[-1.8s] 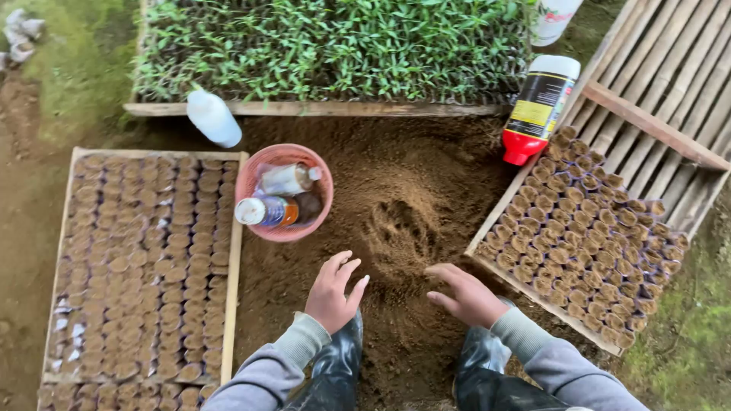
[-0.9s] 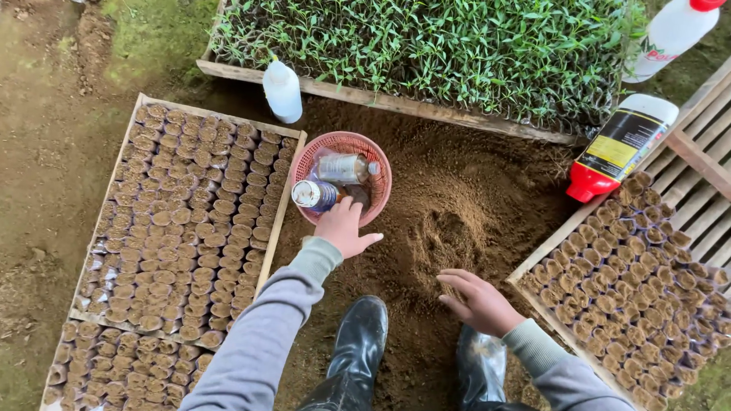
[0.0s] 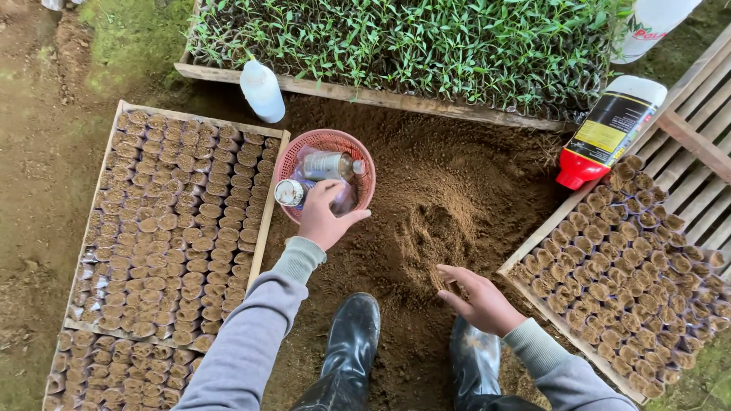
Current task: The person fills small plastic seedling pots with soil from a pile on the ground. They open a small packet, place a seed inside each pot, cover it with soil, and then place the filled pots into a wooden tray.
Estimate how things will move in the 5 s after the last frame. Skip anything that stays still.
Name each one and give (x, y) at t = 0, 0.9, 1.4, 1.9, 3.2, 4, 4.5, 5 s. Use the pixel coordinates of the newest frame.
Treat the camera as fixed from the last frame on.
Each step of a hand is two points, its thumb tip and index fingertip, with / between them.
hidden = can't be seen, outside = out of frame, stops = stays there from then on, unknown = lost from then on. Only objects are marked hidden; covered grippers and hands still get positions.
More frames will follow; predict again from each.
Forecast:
small clear plastic seedling bag: hidden (341, 195) (359, 199) (444, 281) (447, 296) (446, 293) (455, 297) (451, 297)
left hand: (367, 214)/(344, 189) (331, 189)/(331, 184) (357, 206)/(351, 193) (449, 296)/(438, 276) (444, 334)/(448, 305) (443, 355)/(451, 308) (443, 368)/(460, 320) (437, 348)/(456, 313)
right hand: (443, 293)/(437, 266) (444, 290)/(440, 269) (448, 279)/(445, 257) (454, 285)/(445, 284) (458, 306)/(456, 301) (456, 307)/(454, 300) (464, 277)/(449, 284) (461, 277)/(454, 291)

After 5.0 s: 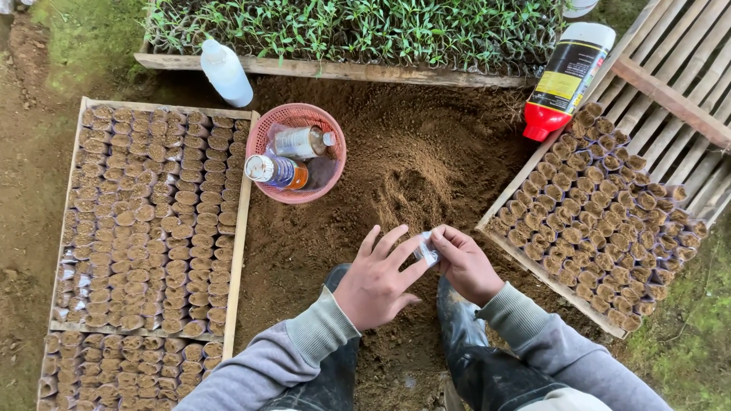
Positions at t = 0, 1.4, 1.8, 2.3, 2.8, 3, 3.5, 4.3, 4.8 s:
small clear plastic seedling bag: (426, 249) (384, 213) (388, 208) (397, 209) (396, 211) (395, 210) (390, 207) (393, 207) (395, 211)
left hand: (416, 298)/(429, 261) (387, 260)/(389, 221) (388, 251)/(390, 216) (391, 250)/(396, 215) (390, 250)/(400, 215) (390, 251)/(398, 217) (388, 251)/(392, 215) (393, 248)/(395, 217) (393, 247)/(398, 218)
right hand: (435, 231)/(429, 245) (413, 185)/(409, 159) (417, 214)/(411, 199) (408, 209)/(404, 193) (410, 209)/(392, 192) (418, 207)/(394, 194) (425, 203)/(408, 194) (418, 203)/(414, 192) (417, 209)/(395, 194)

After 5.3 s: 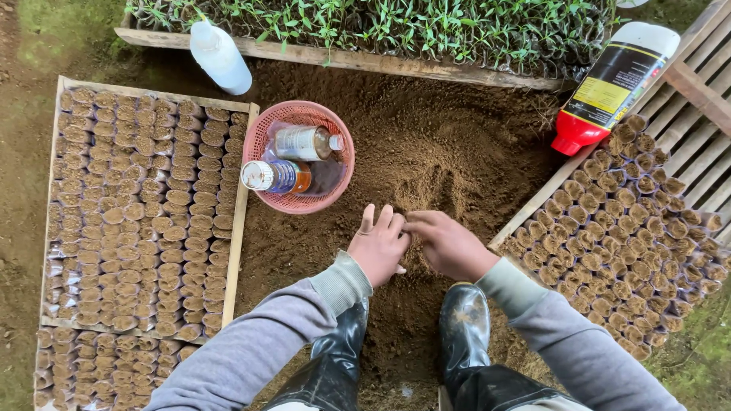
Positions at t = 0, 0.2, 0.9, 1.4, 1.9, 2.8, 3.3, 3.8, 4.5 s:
right hand: (435, 240)/(404, 230) (440, 228)/(424, 214) (428, 236)/(426, 225) (423, 240)/(403, 224) (436, 235)/(408, 221) (421, 255)/(419, 251) (423, 242)/(421, 229) (425, 242)/(402, 230) (413, 232)/(400, 225)

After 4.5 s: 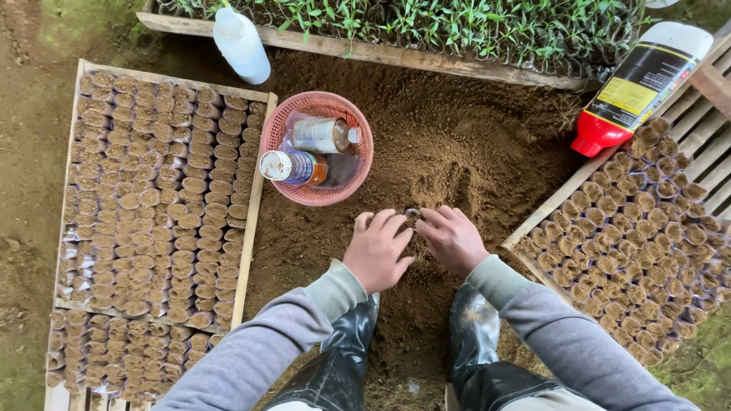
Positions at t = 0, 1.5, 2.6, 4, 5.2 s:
small clear plastic seedling bag: (412, 217) (421, 282) (414, 282) (416, 269) (422, 276)
left hand: (415, 258)/(409, 233) (416, 248)/(448, 275) (411, 250)/(439, 280) (411, 246)/(429, 271) (415, 246)/(443, 273)
right hand: (427, 228)/(413, 221) (423, 330)/(414, 304) (424, 324)/(421, 285) (433, 299)/(419, 287) (427, 345)/(417, 295)

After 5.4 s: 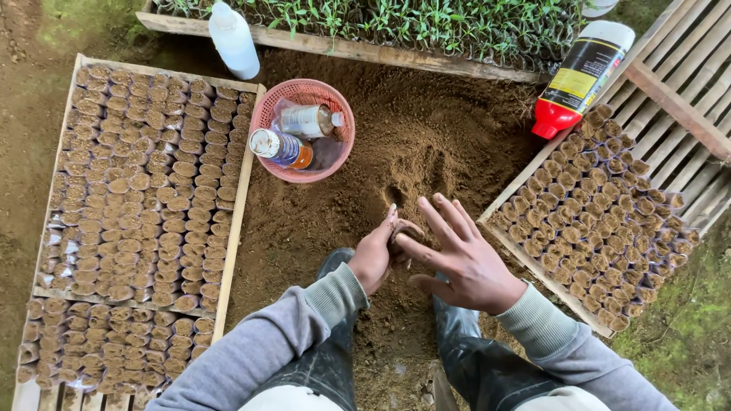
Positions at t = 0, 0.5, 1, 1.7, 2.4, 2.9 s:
small clear plastic seedling bag: (403, 236) (400, 234) (401, 238) (407, 247) (413, 253) (414, 272)
left hand: (395, 209)/(423, 235) (395, 209)/(422, 233) (392, 211)/(419, 236) (403, 219)/(425, 249) (403, 211)/(438, 253) (403, 214)/(451, 269)
right hand: (409, 286)/(394, 238) (405, 282)/(389, 233) (409, 286)/(399, 231) (409, 301)/(398, 247) (415, 292)/(413, 230) (422, 284)/(413, 263)

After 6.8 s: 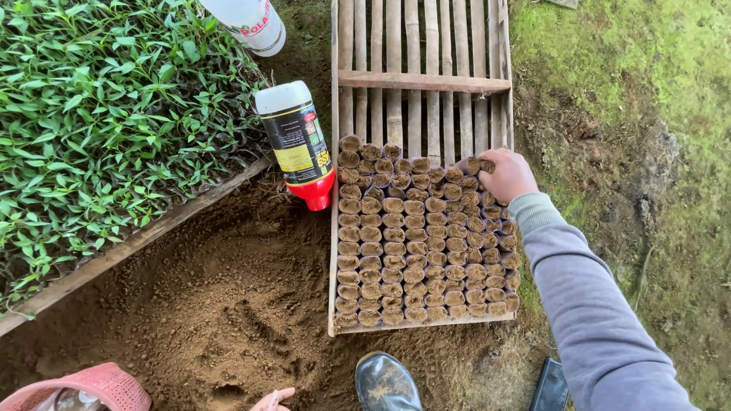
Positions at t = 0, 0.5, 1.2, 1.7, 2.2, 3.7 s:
right hand: (482, 174)/(479, 161) (482, 176)/(493, 148) (469, 206)/(503, 164) (319, 336)/(311, 281) (292, 407)/(269, 364) outside

